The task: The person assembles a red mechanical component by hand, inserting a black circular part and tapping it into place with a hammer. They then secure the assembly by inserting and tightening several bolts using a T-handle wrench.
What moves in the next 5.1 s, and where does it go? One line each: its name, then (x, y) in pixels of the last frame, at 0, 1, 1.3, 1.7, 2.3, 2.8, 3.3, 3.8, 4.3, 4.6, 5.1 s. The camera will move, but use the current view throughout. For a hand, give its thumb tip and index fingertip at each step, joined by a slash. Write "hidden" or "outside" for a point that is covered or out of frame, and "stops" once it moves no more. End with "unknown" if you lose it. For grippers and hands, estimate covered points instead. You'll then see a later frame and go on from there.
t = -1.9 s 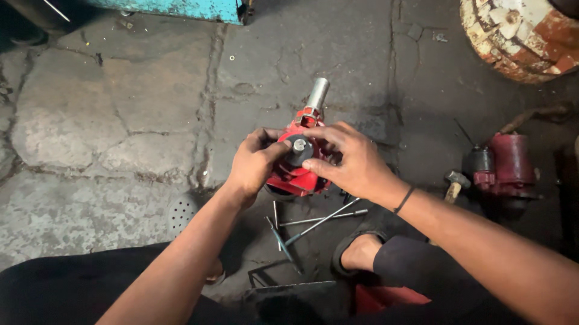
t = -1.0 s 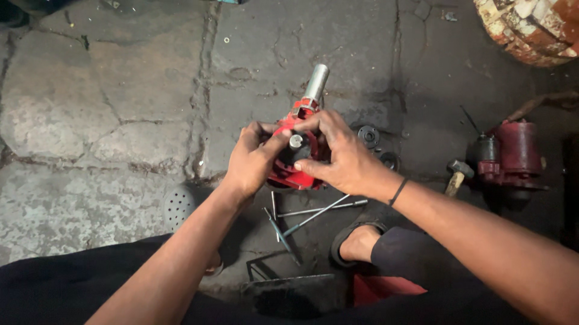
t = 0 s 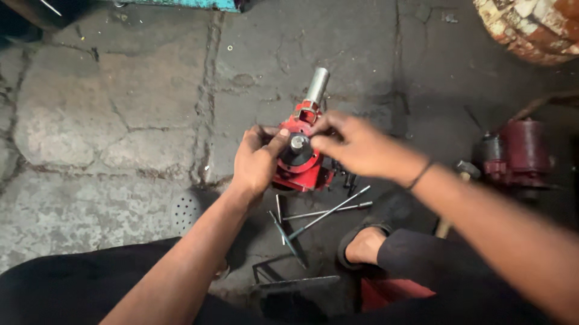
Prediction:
wooden-handled hammer: (463, 177) (463, 177) (463, 177) (463, 177) (493, 159) (521, 21) (366, 130) (362, 111) (360, 104) (358, 100) (350, 108)
left hand: (287, 128)/(281, 135) (285, 126)/(271, 131) (284, 131)/(278, 133) (284, 130)/(277, 133) (285, 130)/(264, 132) (287, 132)/(269, 155) (291, 127)/(272, 123) (283, 136)/(290, 127) (283, 133)/(280, 139) stops
right hand: (317, 143)/(317, 133) (484, 128)/(484, 131) (482, 137)/(483, 139) (479, 144)/(481, 146) (472, 151)/(474, 153) (516, 107)/(534, 49) (381, 156)/(395, 125) (375, 140)/(386, 108) (370, 139)/(386, 107) (370, 132)/(391, 103) (366, 139)/(378, 107)

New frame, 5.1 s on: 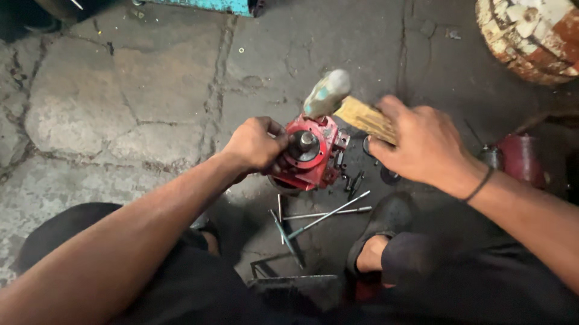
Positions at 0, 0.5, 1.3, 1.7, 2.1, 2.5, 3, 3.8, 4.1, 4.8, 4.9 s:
wooden-handled hammer: (357, 114) (334, 151) (342, 137) (349, 132) (349, 138) (356, 141) (348, 166) (352, 158) (364, 140) (351, 125) (344, 133)
left hand: (291, 137)/(286, 140) (275, 97)/(285, 136) (285, 129)/(288, 140) (294, 153)/(288, 144) (294, 153)/(289, 146) (294, 151)/(289, 145) (276, 104)/(285, 137) (293, 147)/(286, 143) (292, 149)/(286, 142) stops
right hand: (371, 143)/(383, 114) (341, 176)/(352, 139) (352, 167)/(371, 131) (359, 159)/(374, 127) (361, 163)/(375, 131) (369, 167)/(383, 136) (358, 193)/(366, 161) (360, 182)/(372, 145) (371, 166)/(388, 135) (358, 156)/(370, 124) (357, 157)/(368, 126)

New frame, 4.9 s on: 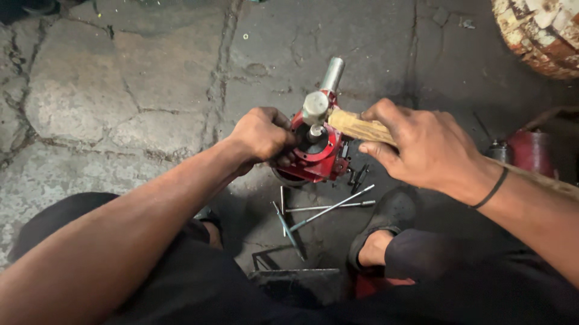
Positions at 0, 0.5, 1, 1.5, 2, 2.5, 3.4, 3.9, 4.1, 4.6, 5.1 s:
wooden-handled hammer: (348, 123) (355, 116) (370, 138) (457, 157) (447, 203) (443, 222) stops
round black flange plate with bolt holes: (377, 136) (377, 136) (377, 136) (377, 136) (377, 136) (377, 136) (377, 136) (377, 136) (377, 136) (377, 136) (447, 124)
black rubber seal ring: hidden (393, 165) (393, 165) (393, 165) (393, 165) (393, 163) (401, 117) stops
left hand: (296, 141)/(291, 135) (295, 139)/(290, 135) (294, 136)/(289, 129) (291, 138)/(285, 121) (301, 140)/(290, 122) (303, 140)/(292, 125) (306, 105)/(284, 94) (290, 128)/(270, 109) (314, 146)/(301, 98) (338, 124)/(312, 93) (311, 141)/(291, 103)
right hand: (362, 146)/(374, 114) (371, 144)/(386, 109) (380, 162)/(393, 125) (459, 173)/(454, 155) (403, 197)/(407, 184) (385, 189)/(385, 169) (418, 101)/(411, 91) (442, 93)/(437, 102) (527, 88)/(525, 93) (473, 140)/(479, 143) (422, 156)/(433, 142)

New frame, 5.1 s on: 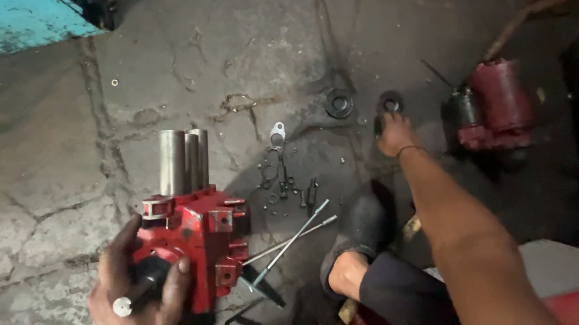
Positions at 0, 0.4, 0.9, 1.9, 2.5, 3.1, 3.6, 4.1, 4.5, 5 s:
round black flange plate with bolt holes: (390, 103) (372, 114) (319, 146) (156, 286) (147, 293) (149, 276) (130, 282) (123, 317) (115, 304) (98, 280)
left hand: (183, 259)/(133, 222) (190, 248)/(141, 211) (189, 239)/(143, 202) (119, 278)/(135, 254) (108, 288)/(128, 260) (122, 300)/(114, 278) (104, 310)/(94, 287) (69, 309)/(127, 293) (63, 280)/(118, 270) (31, 270)/(97, 246)
right hand: (379, 137)/(387, 115) (373, 156)/(382, 144) (331, 143)/(316, 111) (209, 294)/(171, 234) (185, 310)/(151, 246) (121, 246)/(166, 217) (94, 289)/(159, 232) (120, 253)/(155, 238) (119, 271)/(128, 251) outside/(43, 262)

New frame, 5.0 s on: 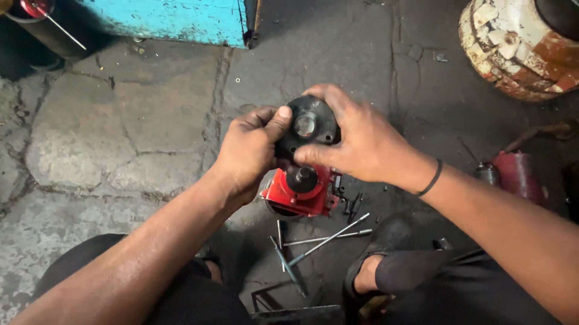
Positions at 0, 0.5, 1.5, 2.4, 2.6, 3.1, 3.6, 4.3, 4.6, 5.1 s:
round black flange plate with bolt holes: (307, 127) (304, 137) (288, 135) (248, 108) (263, 114) (301, 117) (282, 114) (264, 123) (298, 135) (306, 165)
left hand: (286, 106)/(299, 118) (289, 105)/(301, 117) (250, 81)/(321, 85) (217, 60)/(277, 45) (238, 70)/(292, 55) (266, 82)/(310, 101) (252, 69)/(294, 82) (259, 113)/(282, 91) (308, 167)/(304, 101) (285, 158)/(286, 150)
right hand: (299, 153)/(306, 99) (328, 85)/(326, 69) (284, 53)/(310, 26) (328, 141)/(321, 99) (340, 112)/(346, 92) (308, 145)/(310, 138) (275, 161)/(259, 117) (328, 117)/(319, 97) (317, 122)/(313, 122) (328, 152)/(318, 149)

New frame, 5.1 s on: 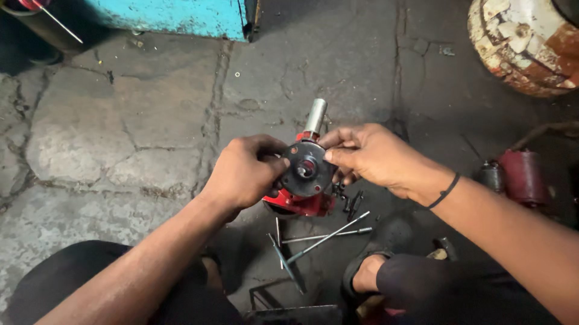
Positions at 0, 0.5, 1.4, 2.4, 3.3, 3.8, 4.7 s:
round black flange plate with bolt holes: (306, 169) (294, 178) (296, 177) (297, 176) (295, 176) (296, 177) (299, 172)
left hand: (283, 162)/(285, 153) (277, 167)/(274, 153) (280, 203)/(275, 156) (278, 198)/(282, 155) (277, 198)/(278, 155) (277, 199)/(279, 157) (275, 217)/(262, 159)
right hand: (329, 156)/(319, 152) (314, 175)/(304, 152) (310, 203)/(300, 148) (311, 203)/(310, 154) (308, 209)/(303, 150) (309, 207)/(300, 151) (373, 171)/(378, 155)

